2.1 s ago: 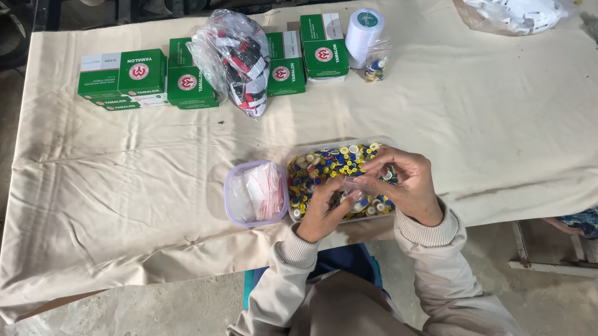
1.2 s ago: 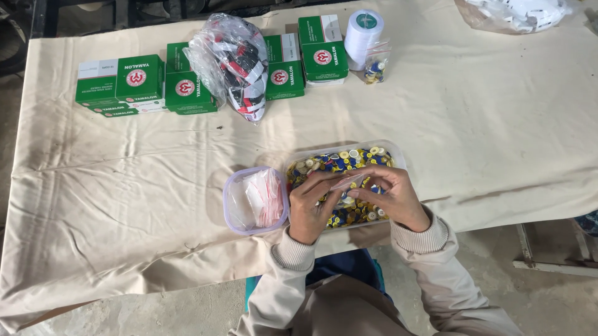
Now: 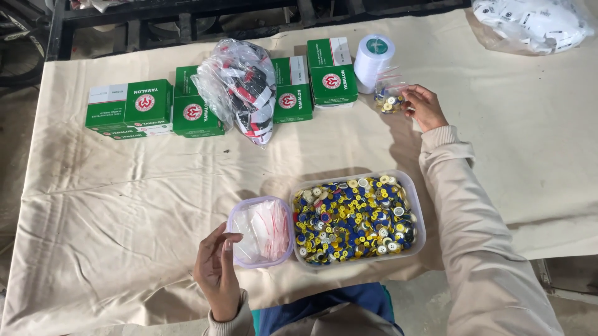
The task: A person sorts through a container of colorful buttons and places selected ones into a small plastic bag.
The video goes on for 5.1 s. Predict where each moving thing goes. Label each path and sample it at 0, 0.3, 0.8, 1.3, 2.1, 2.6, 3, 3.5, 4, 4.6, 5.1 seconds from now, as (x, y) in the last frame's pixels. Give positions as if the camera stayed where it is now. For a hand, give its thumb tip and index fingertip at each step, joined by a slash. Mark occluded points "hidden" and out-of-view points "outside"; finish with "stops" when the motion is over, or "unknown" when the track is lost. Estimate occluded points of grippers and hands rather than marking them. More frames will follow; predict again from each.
small clear zip bag with red seal: hidden hidden (265, 219) (280, 220) (303, 246) (305, 245) (307, 232) (313, 248) (321, 248) (334, 241) (342, 242)
left hand: (226, 243)/(223, 226) (241, 238)/(237, 223) (269, 230)/(260, 224) (273, 250)/(270, 244) (316, 265)/(316, 271) (315, 268)/(312, 271) (320, 258)/(321, 258) (292, 257)/(278, 238) (287, 251)/(281, 247) (350, 246)/(343, 229) (357, 247)/(340, 227)
right hand: (402, 92)/(401, 92) (417, 99)/(423, 94) (392, 200)/(389, 195) (317, 253)/(310, 246) (326, 262)/(323, 246) (320, 257)/(326, 244) (326, 247)/(327, 245) (342, 254)/(338, 253) (341, 248)/(342, 243) (337, 246)/(345, 233) (398, 220)/(396, 207)

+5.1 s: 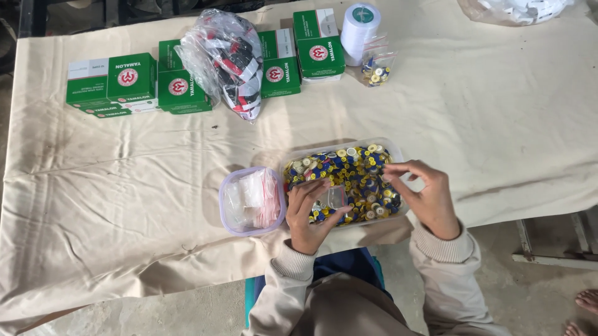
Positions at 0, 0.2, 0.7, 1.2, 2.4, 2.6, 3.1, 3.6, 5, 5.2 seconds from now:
white-rimmed button: hidden (387, 178) (384, 177) (364, 189) hidden hidden hidden hidden hidden hidden
white button: hidden hidden hidden hidden hidden hidden (383, 179) (358, 189) hidden hidden
right hand: (387, 178)/(384, 166) (395, 181)/(390, 172) (385, 180)/(385, 176) (362, 192)/(361, 184) (376, 190)/(382, 178) (373, 199)/(379, 185) (381, 183)/(383, 180) (356, 192)/(354, 185) (376, 186)/(365, 176) (371, 186)/(367, 179)

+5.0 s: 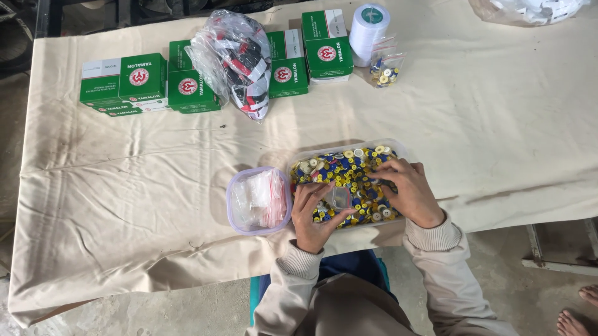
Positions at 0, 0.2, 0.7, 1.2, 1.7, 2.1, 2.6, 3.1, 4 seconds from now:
pale round button: hidden hidden (381, 170) (349, 190) (343, 192) hidden hidden hidden hidden
cream button: hidden hidden hidden hidden hidden hidden hidden (367, 180) (345, 192)
right hand: (383, 187)/(372, 177) (378, 187)/(373, 180) (379, 173)/(378, 166) (351, 194)/(346, 185) (347, 195)/(343, 191) (364, 185)/(362, 180) (368, 199)/(367, 184) (369, 181)/(366, 176) (344, 196)/(346, 186)

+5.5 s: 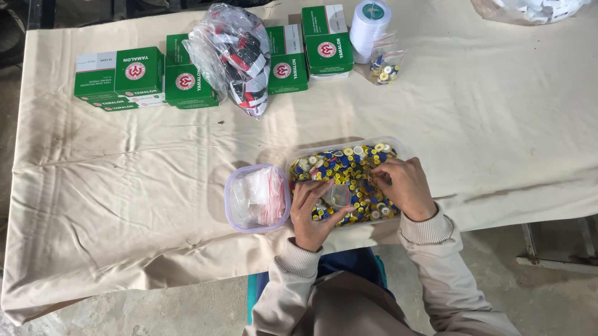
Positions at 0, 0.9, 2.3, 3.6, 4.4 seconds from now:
yellow button: (373, 172) (347, 193) hidden hidden hidden
large white and yellow button: hidden hidden hidden (369, 177) (348, 194)
right hand: (375, 180)/(374, 174) (349, 196)/(344, 188) (365, 183)/(358, 174) (373, 178)/(373, 170) (348, 195)/(347, 190)

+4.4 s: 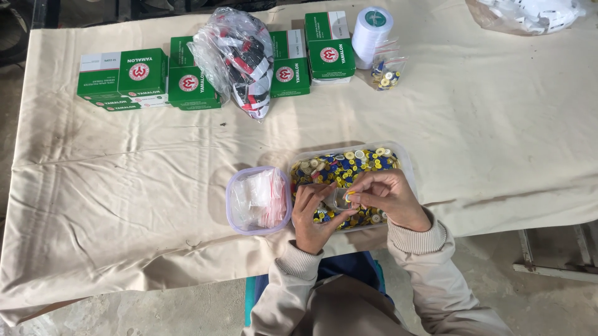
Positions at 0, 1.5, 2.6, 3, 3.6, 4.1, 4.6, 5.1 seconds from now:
small yellow button: hidden hidden (369, 165) (358, 194) (350, 198) hidden hidden hidden
right hand: (350, 198)/(349, 192) (379, 165)/(375, 156) (371, 166)/(370, 165) (361, 196)/(357, 193) (349, 203)/(349, 196) (362, 199)/(356, 192) (359, 192)/(356, 188) (361, 195)/(355, 186)

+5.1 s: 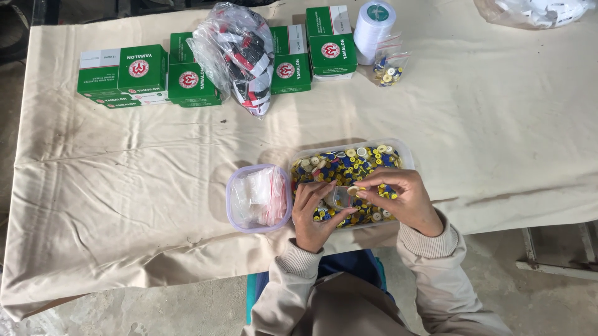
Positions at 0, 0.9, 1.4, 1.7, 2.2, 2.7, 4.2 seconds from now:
yellow-rimmed button: hidden hidden hidden hidden (357, 194) (343, 194) hidden
right hand: (360, 193)/(354, 184) (346, 191)/(344, 185) (360, 192)/(354, 182) (360, 208)/(360, 194) (357, 197)/(355, 192) (347, 199)/(352, 193) (374, 189)/(373, 183)

